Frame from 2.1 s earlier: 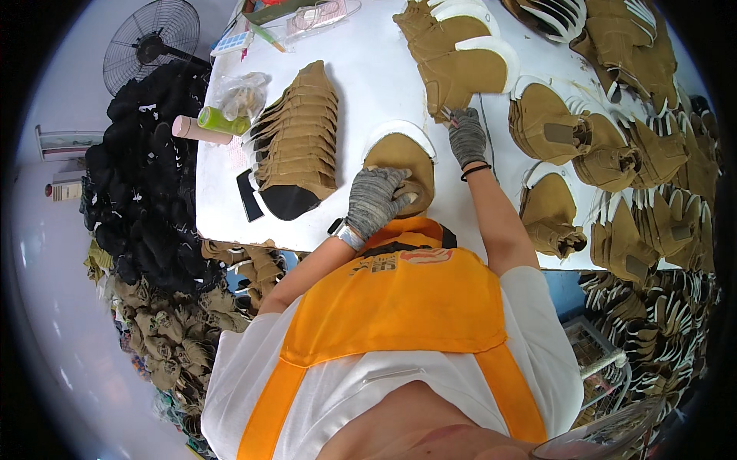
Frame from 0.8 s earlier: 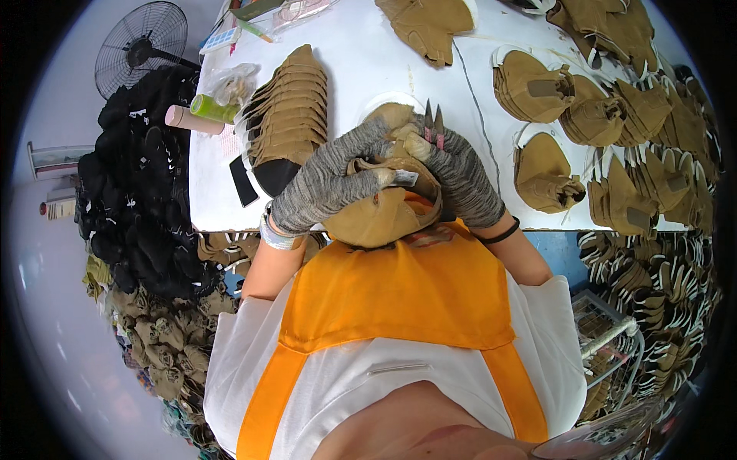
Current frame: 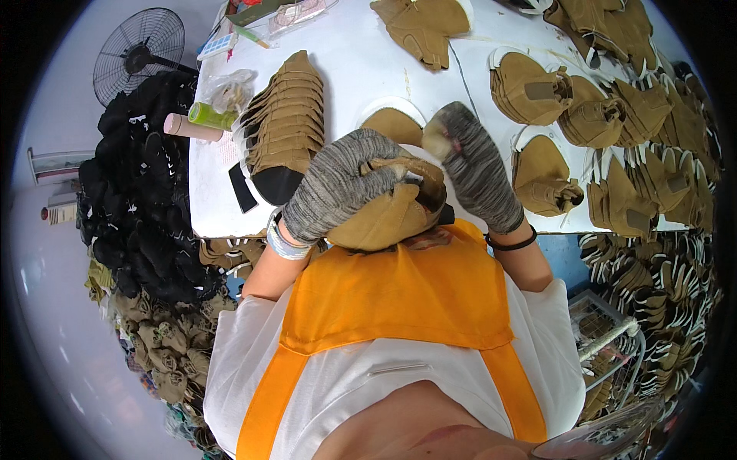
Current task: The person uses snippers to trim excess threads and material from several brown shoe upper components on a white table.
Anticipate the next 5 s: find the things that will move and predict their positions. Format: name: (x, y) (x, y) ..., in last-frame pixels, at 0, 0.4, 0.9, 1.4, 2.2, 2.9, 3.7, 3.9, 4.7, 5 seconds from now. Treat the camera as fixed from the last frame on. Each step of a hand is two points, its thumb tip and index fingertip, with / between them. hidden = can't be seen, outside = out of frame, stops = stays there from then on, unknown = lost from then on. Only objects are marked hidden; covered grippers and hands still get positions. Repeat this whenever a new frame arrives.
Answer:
red-handled thread snippers: (450, 144) (431, 155) (431, 153) (446, 130) (454, 130) (479, 117) (408, 140) stops
brown shoe upper with white edge: (389, 205) (390, 205) (391, 202) (396, 129) (412, 71) (401, 93) (390, 124) (388, 119) stops
left hand: (395, 176)/(394, 155) (397, 172)/(391, 160) (399, 171)/(391, 158) (378, 146)/(368, 131) (395, 149)/(413, 155) (402, 165)/(408, 153) (374, 151)/(388, 166) (375, 153)/(389, 159) (377, 154)/(388, 167) (378, 160)/(392, 154)
right hand: (438, 144)/(438, 118) (442, 164)/(440, 146) (439, 157)/(443, 145) (448, 138)/(439, 123) (433, 130)/(446, 107) (453, 123)/(461, 107) (421, 160)/(416, 126) (419, 161)/(415, 129) stops

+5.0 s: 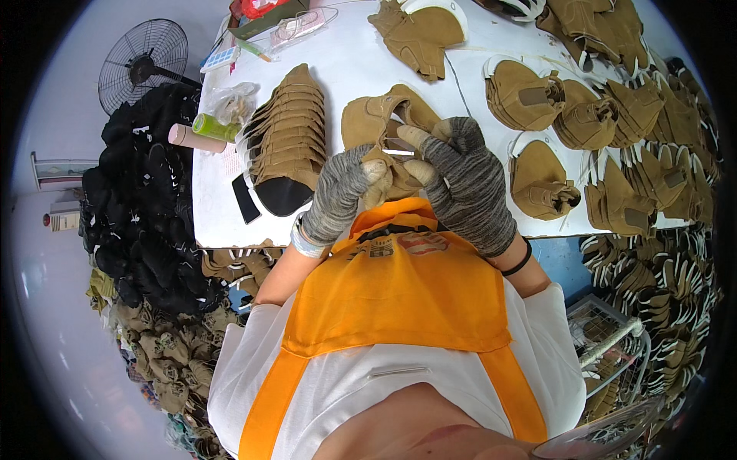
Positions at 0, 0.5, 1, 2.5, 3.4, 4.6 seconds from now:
red-handled thread snippers: (403, 148) (402, 151) (405, 151) (397, 168) (440, 166) (468, 176)
brown shoe upper with white edge: (382, 127) (380, 128) (374, 137) (363, 152) (377, 153) (394, 118)
left hand: (377, 165)/(391, 160) (384, 164)/(391, 176) (391, 176)/(402, 168) (389, 191)/(401, 178) (396, 190)/(404, 177) (362, 177)/(332, 147)
right hand: (414, 167)/(411, 139) (412, 171)/(411, 141) (412, 169)/(408, 138) (412, 186)/(401, 160) (435, 170)/(426, 147) (438, 165)/(438, 131)

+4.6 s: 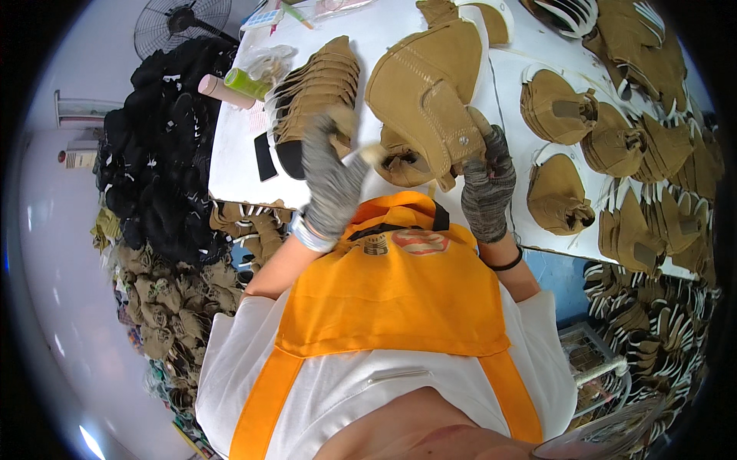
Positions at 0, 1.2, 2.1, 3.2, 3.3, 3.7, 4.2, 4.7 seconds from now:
red-handled thread snippers: (488, 168) (334, 157) (373, 139) (328, 131) (328, 130) (329, 138) (367, 130) (359, 175)
brown shoe upper with white edge: (426, 98) (324, 180) (307, 114) (317, 148) (314, 146) (324, 150) (336, 157) (332, 169)
left hand: (384, 147)/(360, 114) (312, 144)/(331, 135) (295, 126)/(303, 102) (303, 126)/(317, 111) (301, 123)/(317, 114) (305, 121)/(324, 118) (320, 126)/(339, 129) (340, 131)/(364, 124)
right hand: (461, 152)/(467, 119) (343, 166)/(332, 136) (351, 141)/(345, 114) (335, 144)/(345, 118) (335, 142)/(347, 118) (336, 148)/(340, 125) (344, 153)/(346, 131) (361, 150)/(348, 136)

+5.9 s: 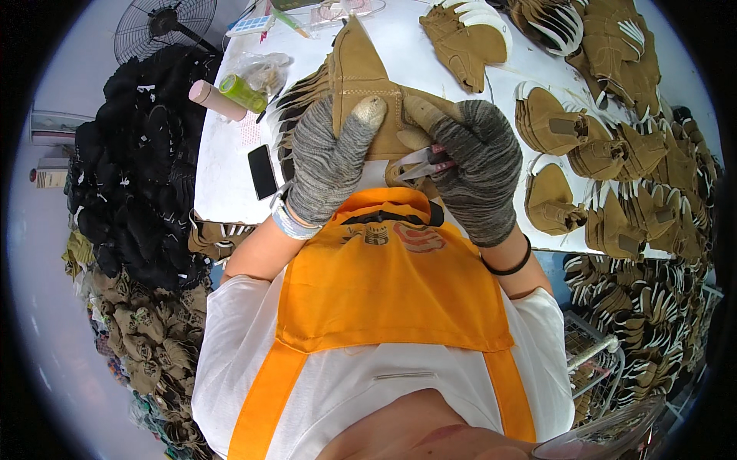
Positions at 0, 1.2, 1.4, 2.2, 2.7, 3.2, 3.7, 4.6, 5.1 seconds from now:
red-handled thread snippers: (424, 163) (435, 175) (438, 176) (458, 155) (461, 139) (468, 144) (467, 125) (466, 163) (459, 157)
brown shoe upper with white edge: (374, 98) (367, 86) (363, 78) (363, 76) (365, 82) (367, 98) (376, 95) (421, 163) (418, 160)
left hand: (388, 122)/(379, 94) (330, 84)/(349, 72) (335, 97)/(338, 70) (325, 115)/(332, 79) (336, 115)/(350, 83) (343, 117)/(351, 90) (354, 112)/(353, 85) (384, 170)/(385, 161) (378, 160)/(386, 160)
right hand: (435, 151)/(418, 111) (427, 150)/(429, 125) (417, 152)/(426, 128) (424, 149)/(441, 108) (431, 132)/(430, 114) (427, 144)/(427, 128) (442, 126)/(430, 118) (458, 165)/(450, 162) (450, 156)/(444, 165)

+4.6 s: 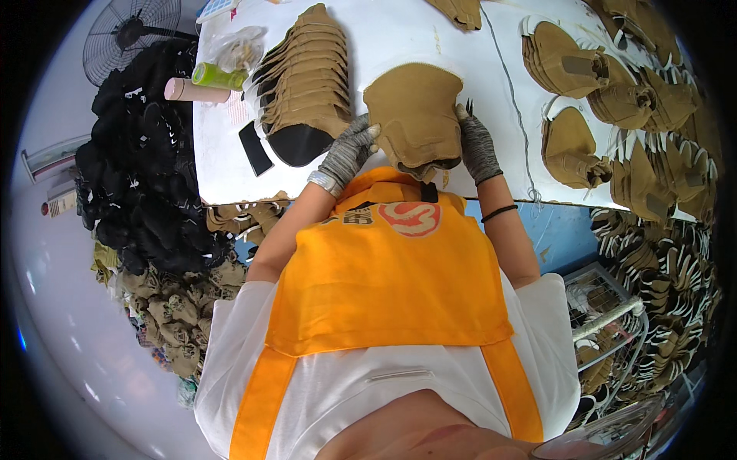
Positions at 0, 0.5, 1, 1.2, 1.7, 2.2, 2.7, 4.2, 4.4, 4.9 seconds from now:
red-handled thread snippers: (469, 110) (459, 104) (464, 117) (458, 116) (444, 121) (465, 69) (478, 39) (502, 81) (481, 48) (469, 77)
brown shoe upper with white edge: (415, 115) (410, 113) (414, 112) (413, 107) (415, 103) (410, 97) (401, 80) (365, 125) stops
brown shoe upper with white edge: (461, 10) (461, 10) (461, 10) (461, 10) (461, 10) (461, 10) outside (308, 49) (307, 72) (259, 65)
left hand: (374, 128)/(376, 117) (368, 118)/(378, 115) (385, 129)/(380, 129) (372, 114)/(376, 114) (403, 129)/(390, 102) (414, 95)/(405, 88) (392, 94)/(380, 86) (305, 54)/(331, 29) (306, 73)/(326, 46) (245, 87)/(272, 54)
right hand: (458, 114)/(451, 109) (448, 104)/(443, 114) (451, 115)/(451, 129) (447, 112)/(453, 121) (429, 117)/(435, 98) (423, 93)/(423, 87) (469, 33)/(473, 42) (441, 78)/(453, 42) (442, 58)/(445, 60) (421, 80)/(430, 60)

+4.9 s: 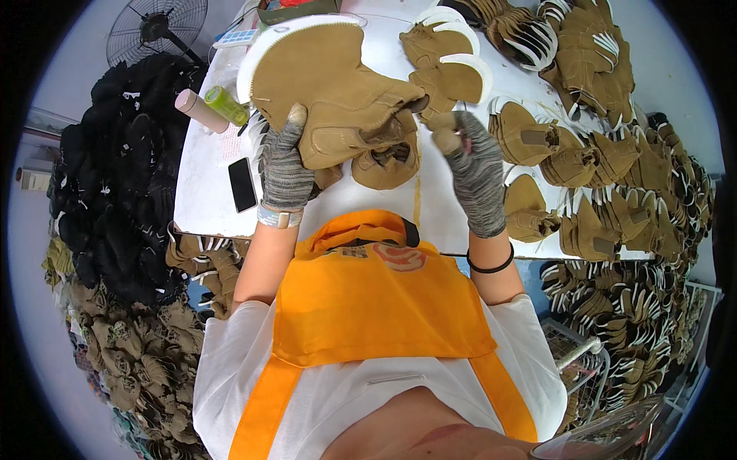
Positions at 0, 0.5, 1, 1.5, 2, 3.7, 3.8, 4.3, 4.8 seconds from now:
red-handled thread snippers: (463, 138) (453, 116) (453, 117) (433, 123) (428, 127) (467, 111) (470, 111) (453, 121) (439, 126)
brown shoe upper with white edge: (332, 94) (335, 88) (332, 80) (335, 82) (336, 90) (374, 105) (375, 104) (386, 107) (372, 117)
left hand: (298, 110)/(315, 92) (294, 108)/(320, 92) (298, 108)/(309, 88) (308, 105)/(315, 86) (309, 107)/(322, 91) (317, 103)/(356, 93) stops
right hand: (433, 135)/(436, 124) (432, 131)/(413, 125) (441, 125)/(432, 124) (443, 146)/(447, 125) (439, 145)/(439, 131) (455, 119)/(437, 113) (462, 115)/(442, 111) (448, 126)/(434, 131) (430, 129)/(418, 137)

